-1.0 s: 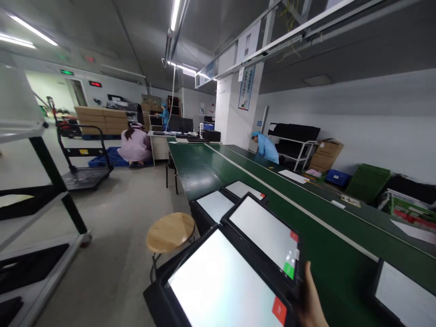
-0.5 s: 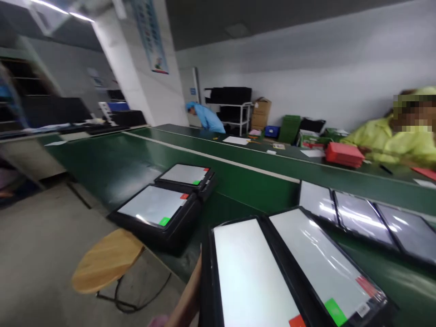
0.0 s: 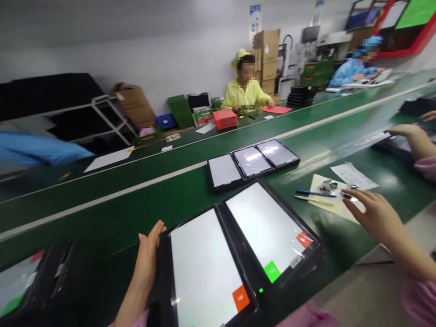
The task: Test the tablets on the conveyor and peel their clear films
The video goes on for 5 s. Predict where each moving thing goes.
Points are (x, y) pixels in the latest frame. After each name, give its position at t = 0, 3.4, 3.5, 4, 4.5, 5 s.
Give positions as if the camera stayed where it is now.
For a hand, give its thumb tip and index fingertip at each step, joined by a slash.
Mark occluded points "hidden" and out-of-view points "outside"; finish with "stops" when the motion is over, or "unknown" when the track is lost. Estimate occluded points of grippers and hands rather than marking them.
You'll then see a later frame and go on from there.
clear screen film: (267, 227) hidden (256, 227) (240, 186) (245, 185) (243, 179)
left hand: (136, 230)/(161, 221) (262, 318)/(253, 296) (267, 295)/(254, 272) (225, 187)/(220, 191) (233, 188)/(226, 192) (228, 184)/(225, 188)

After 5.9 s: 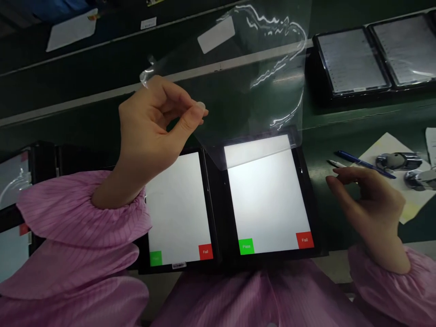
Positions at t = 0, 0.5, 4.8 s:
clear screen film: (242, 82) (251, 89) (255, 176)
left hand: (212, 105)/(200, 113) (211, 125)/(210, 127) (138, 171)/(147, 162)
right hand: (327, 179)/(333, 177) (333, 166)/(314, 148) (169, 241)/(171, 245)

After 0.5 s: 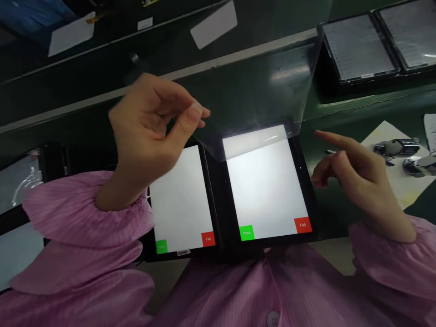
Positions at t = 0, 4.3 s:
clear screen film: (242, 77) (252, 166)
left hand: (206, 113)/(205, 116) (141, 166)/(149, 158)
right hand: (324, 151)/(308, 137) (172, 230)/(175, 234)

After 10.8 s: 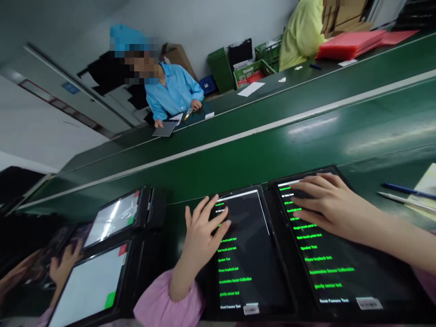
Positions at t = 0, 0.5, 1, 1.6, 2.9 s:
clear screen film: (330, 241) (330, 241) (330, 241) (343, 238) (338, 236)
left hand: (224, 217)/(229, 211) (222, 212)/(226, 205) (223, 214)/(226, 205) (220, 214)/(219, 200) (193, 267)/(200, 244)
right hand: (294, 206)/(291, 200) (296, 195)/(289, 192) (295, 193)/(290, 193) (347, 169)/(336, 157) (410, 263)/(385, 227)

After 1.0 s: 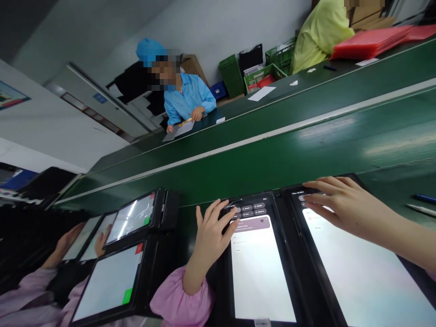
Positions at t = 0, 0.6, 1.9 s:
black tray with two tablets: (294, 259) (305, 262) (302, 260)
clear screen film: (358, 254) (367, 256) (359, 252)
left hand: (233, 219)/(236, 211) (230, 220)/(229, 205) (204, 272)/(210, 248)
right hand: (309, 202)/(303, 202) (369, 179)/(355, 165) outside/(417, 246)

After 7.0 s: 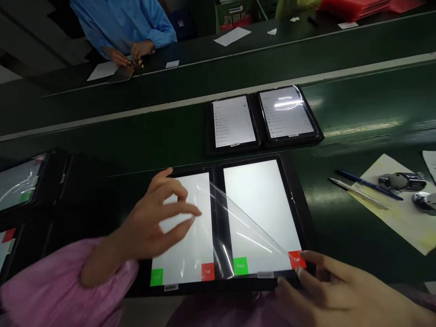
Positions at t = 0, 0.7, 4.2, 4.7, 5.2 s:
clear screen film: (235, 227) (246, 161) (250, 212) stops
clear screen film: (184, 227) (184, 227) (153, 235) (144, 228) (174, 222)
left hand: (187, 216)/(196, 220) (217, 251)/(203, 250) (150, 192)/(159, 184) (150, 162)/(159, 162) (179, 149)/(175, 159)

